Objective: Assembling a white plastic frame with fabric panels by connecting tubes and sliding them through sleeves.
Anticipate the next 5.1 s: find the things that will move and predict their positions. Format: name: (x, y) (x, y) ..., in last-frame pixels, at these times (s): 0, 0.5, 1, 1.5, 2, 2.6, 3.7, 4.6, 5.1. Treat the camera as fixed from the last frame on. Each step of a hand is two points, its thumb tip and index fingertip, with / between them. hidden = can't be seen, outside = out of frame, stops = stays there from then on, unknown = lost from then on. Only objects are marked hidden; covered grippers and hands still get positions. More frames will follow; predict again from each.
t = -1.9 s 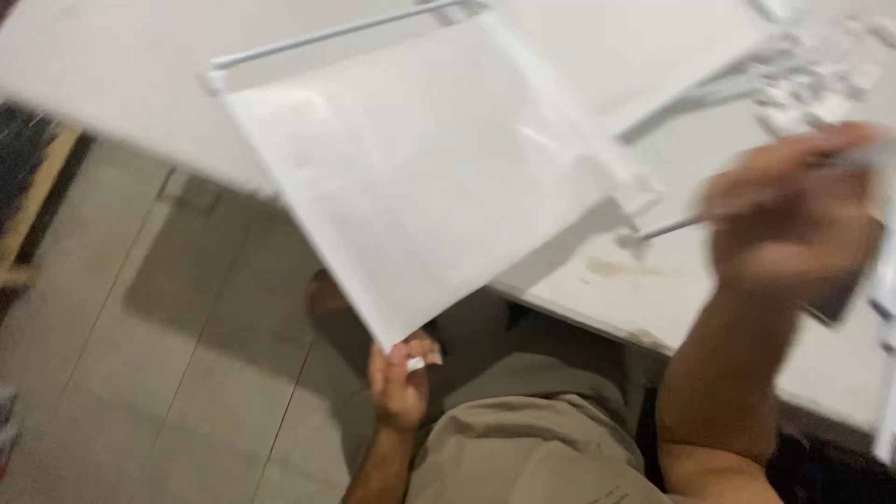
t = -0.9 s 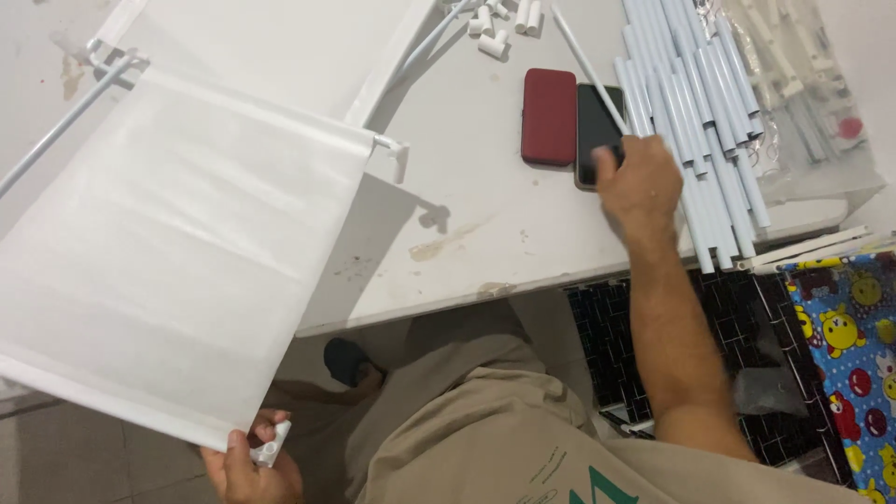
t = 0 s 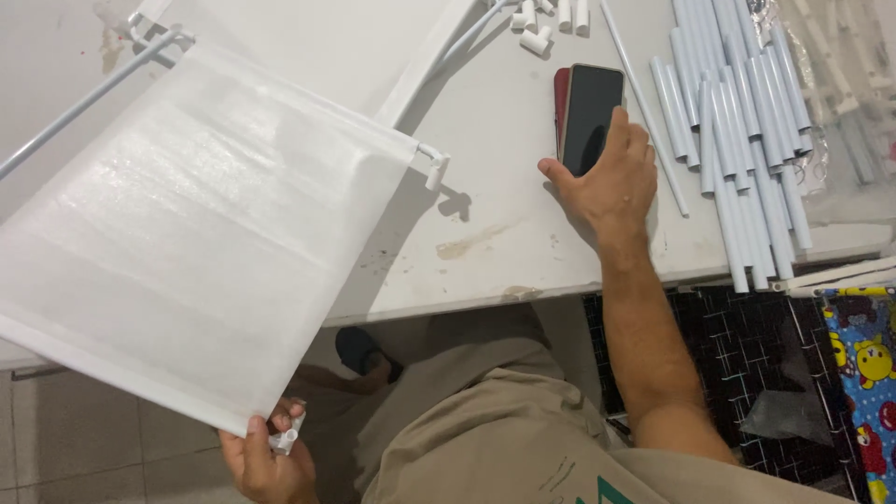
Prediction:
white fabric panel: (196, 238) (195, 258) (257, 221) (331, 205) (257, 395) outside outside (269, 432) (344, 332)
black smartphone: (592, 119) (577, 136) stops
thin white tube: (81, 106) outside (85, 74) outside (244, 282) outside (366, 413) (293, 345) (400, 178)
thin white tube: (301, 98) (321, 132) (427, 137) (533, 118) hidden hidden hidden hidden hidden
white plastic corner connector: (435, 168) (436, 207) (478, 324) (527, 332) hidden hidden hidden hidden hidden
white plastic corner connector: hidden outside outside outside outside outside hidden (178, 374) (438, 255)
white plastic corner connector: (287, 434) (255, 474) (296, 426) (265, 406) outside outside outside outside hidden
white plastic corner connector: (179, 35) (175, 58) outside outside (488, 247) hidden hidden outside (402, 434)
left hand: (258, 421)/(240, 387) (228, 450)/(231, 438) (273, 411)/(263, 394) (179, 381)/(201, 353) outside outside outside (123, 447)/(149, 320) (426, 477)/(386, 349)
right hand: (545, 162)/(620, 113) (416, 217)/(406, 182) (439, 257)/(439, 212) (533, 246)/(531, 213) (493, 277)/(474, 306) (549, 306)/(492, 270) (309, 425)/(351, 395) (159, 282)/(203, 299) outside/(363, 26)

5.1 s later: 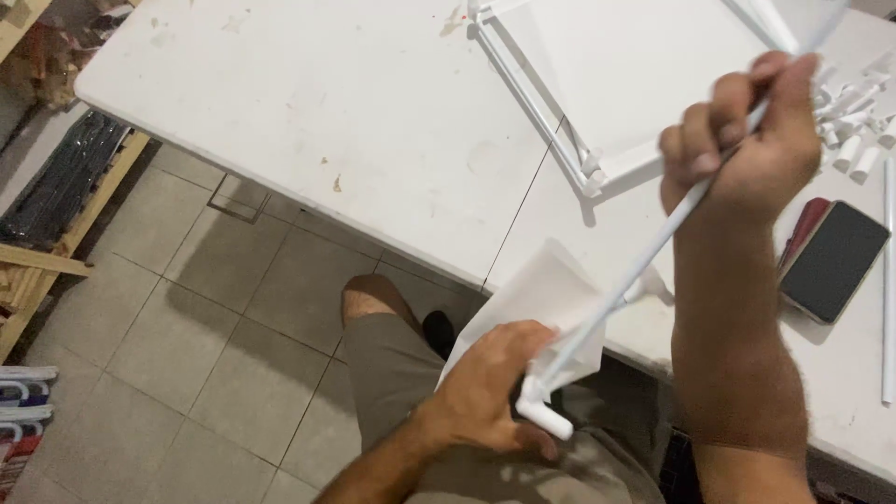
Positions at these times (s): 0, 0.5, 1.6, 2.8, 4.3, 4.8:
white fabric panel: (539, 301) (473, 213) (436, 125) stops
thin white tube: (686, 207) (697, 262) (617, 243) (603, 233) (603, 215) (607, 218)
thin white tube: hidden (331, 292) (461, 109) (453, 95) (456, 83) (460, 89)
white plastic corner connector: hidden (204, 358) (355, 146) (350, 118) (367, 115) (374, 121)
white plastic corner connector: (651, 287) (633, 201) (635, 109) stops
white plastic corner connector: (543, 409) (480, 333) (598, 56) (578, 52) (575, 18) (582, 27)
left hand: (552, 455)/(559, 335) (467, 295)/(474, 290) (630, 61)/(583, 86) (600, 52)/(559, 83) (610, 10)/(558, 51) (617, 17)/(568, 56)
right hand: (809, 64)/(750, 83) outside (634, 303)/(613, 322) (613, 310)/(613, 315) (624, 303)/(609, 340) (618, 314)/(622, 348)

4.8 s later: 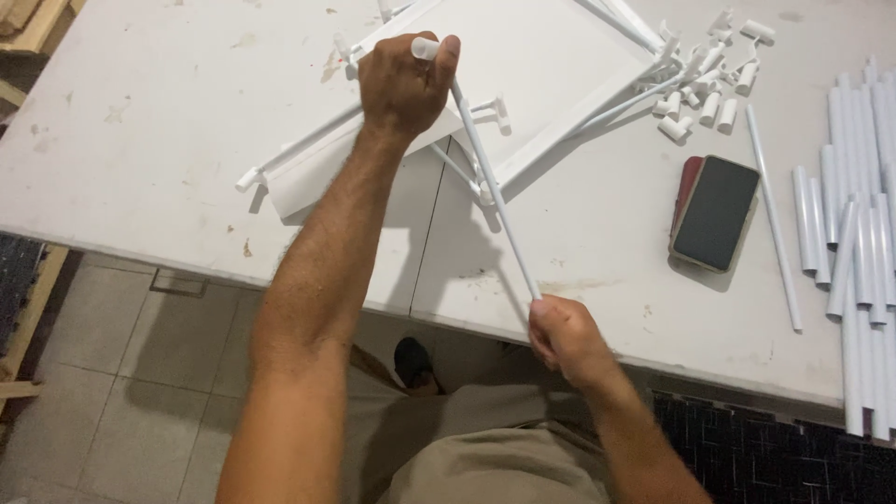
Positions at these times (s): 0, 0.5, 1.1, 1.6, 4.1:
white fabric panel: (311, 168) (309, 166) (299, 182) (337, 144) (353, 173)
thin white tube: (504, 217) (508, 209) (514, 217) (845, 261) (741, 231)
thin white tube: (329, 129) (325, 126) (314, 144) (364, 163) (367, 198)
white plastic corner connector: (249, 179) (240, 177) (228, 209) (289, 174) (256, 177)
white plastic corner connector: (426, 49) (424, 42) (418, 42) (463, 142) (484, 248)
left hand: (452, 35)/(424, 77) (449, 32)/(420, 74) (439, 33)/(420, 73) (457, 161)/(479, 129) (449, 242)/(464, 225)
right hand: (536, 304)/(546, 337) (533, 282)/(550, 309) (542, 307)/(563, 329) (813, 293)/(837, 285) (357, 453)/(395, 477)

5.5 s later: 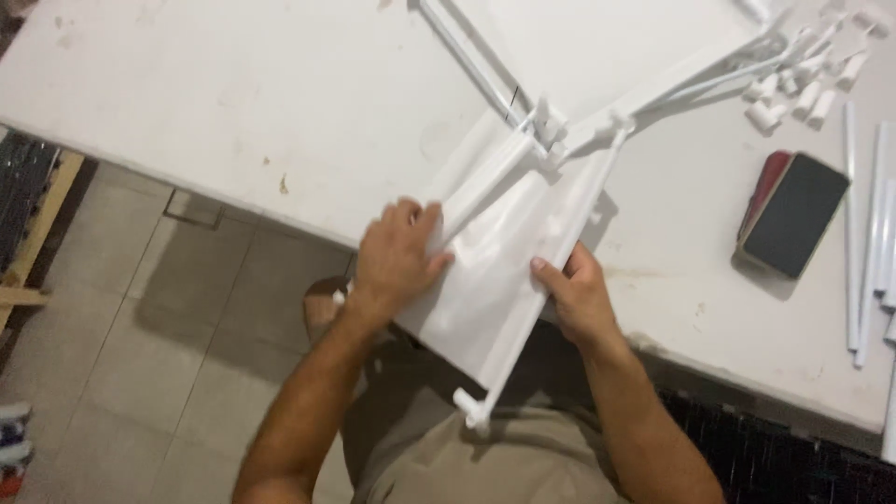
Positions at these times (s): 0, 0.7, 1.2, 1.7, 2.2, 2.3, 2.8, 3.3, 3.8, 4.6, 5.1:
white fabric panel: (490, 266) (501, 225) (484, 251) (455, 281) (413, 211) (404, 195) (422, 190) (423, 167) (407, 161) (418, 146) (418, 153)
thin white tube: (549, 266) (518, 268) (469, 237) (411, 282) (395, 242) (404, 232) (429, 175) (423, 164) (427, 155) (441, 115) (441, 120)
white plastic corner connector: (616, 123) (605, 134) (550, 145) (592, 249) (586, 278) (579, 302) (550, 254) (570, 241) (563, 264) (633, 167) (633, 167)
white plastic corner connector: (543, 123) (457, 48) (535, 70) (577, 220) (556, 234) (553, 236) (538, 247) (547, 234) (557, 220) (539, 219) (535, 228)
white plastic corner connector: (343, 297) (404, 362) (335, 350) (228, 331) (169, 197) (189, 153) (269, 121) (338, 94) (334, 99) (328, 105) (290, 138)
white plastic corner connector: (473, 409) (432, 389) (344, 357) (231, 317) (187, 171) (210, 124) (307, 111) (287, 70) (300, 45) (355, 55) (355, 55)
left hand: (447, 259)/(435, 215) (434, 270)/(431, 240) (450, 295)/(447, 255) (391, 292)/(403, 268) (399, 221)/(406, 220) (418, 211)/(419, 213) (482, 233)/(477, 194) (543, 224)/(529, 218) (541, 232)/(530, 225) (505, 198)/(511, 199) (530, 225)/(519, 217)
right hand: (537, 266)/(540, 246) (492, 280)/(511, 271) (506, 300)/(502, 267) (533, 266)/(543, 238) (544, 309)/(549, 256) (545, 325)/(559, 271) (519, 269)/(541, 211) (555, 250)/(575, 230) (538, 271)/(556, 248) (590, 241)/(610, 205) (504, 241)/(535, 195)

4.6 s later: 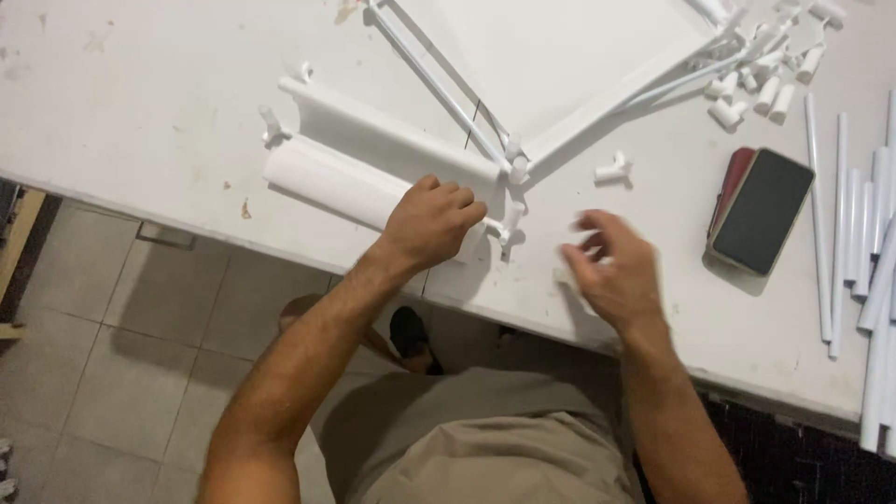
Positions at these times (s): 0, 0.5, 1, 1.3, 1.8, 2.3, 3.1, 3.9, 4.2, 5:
white fabric panel: (378, 161) (376, 170) (369, 170) (372, 160) (389, 173) (392, 218) (348, 154) (292, 160) (305, 156) (322, 144)
thin white tube: (399, 129) (397, 134) (398, 142) (397, 138) (401, 137) (385, 158) hidden hidden hidden (269, 141)
white plastic corner connector: (508, 227) (502, 239) (519, 265) (579, 248) (609, 172) stops
white plastic corner connector: (273, 129) (231, 167) (224, 155) (205, 158) (293, 161) (237, 184) (354, 346) (426, 265) (432, 255) (437, 254)
white plastic corner connector: (302, 74) (302, 74) (302, 74) (302, 74) (302, 74) (264, 121) (229, 196) (198, 252) (208, 249) (224, 255)
left hand: (471, 209)/(477, 209) (496, 236)/(485, 229) (496, 245)/(475, 241) (477, 226)/(457, 221) (499, 273)/(518, 259) (258, 192)/(240, 153) (342, 322)/(356, 303) (358, 159)/(376, 177) (364, 152)/(383, 168) (385, 153)/(405, 166)
right hand: (558, 248)/(575, 212) (470, 255)/(498, 206) (504, 256)/(510, 246) (550, 247)/(557, 240) (534, 266)/(530, 249) (539, 272)/(531, 268) (422, 314)/(421, 300) (422, 261)/(435, 251) (425, 252)/(436, 237) (435, 252)/(443, 255)

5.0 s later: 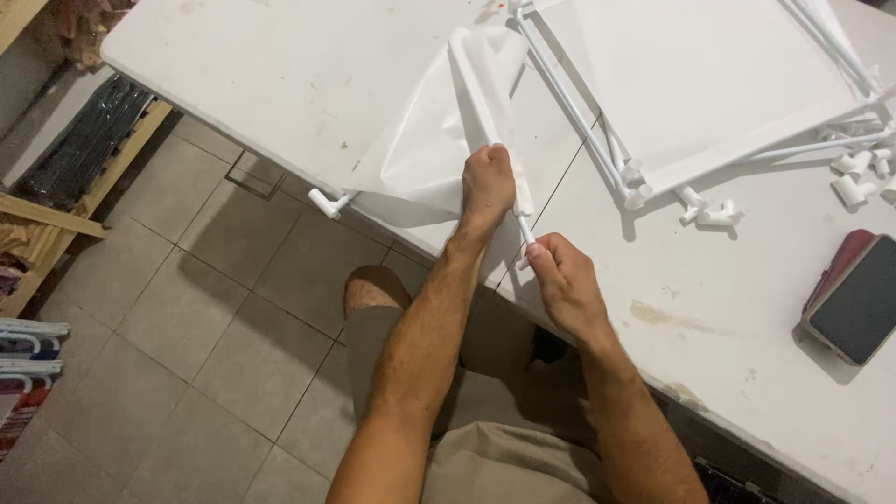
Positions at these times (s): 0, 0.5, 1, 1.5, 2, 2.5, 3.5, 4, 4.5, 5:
white fabric panel: (441, 126) (411, 102) (436, 106) (450, 154) (453, 151) (459, 149) (444, 137) (454, 147) (416, 130) (398, 116)
thin white tube: (396, 112) (381, 102) (381, 94) (413, 203) (441, 185) (467, 188) (445, 175) (496, 224) (708, 332) (725, 204)
white plastic corner connector: (533, 251) (617, 286) (694, 234) stops
white plastic corner connector: (328, 204) (331, 207) (341, 216) (493, 287) (568, 290) (571, 307) (664, 243) stops
left hand: (496, 147)/(508, 164) (469, 91)/(472, 101) (345, 224)/(330, 205) (494, 293)/(493, 277) (549, 287)/(536, 274) (547, 297)/(534, 282) (504, 253)/(516, 255) (488, 232)/(489, 201) (390, 175)/(397, 137) (472, 179)/(481, 160)
right hand: (527, 249)/(529, 255) (602, 297)/(619, 277) (625, 324)/(641, 297) (493, 304)/(492, 267) (555, 289)/(563, 288) (554, 310)/(562, 309) (635, 291)/(648, 270) (553, 305)/(564, 303) (764, 413)/(761, 398) (683, 318)/(706, 301)

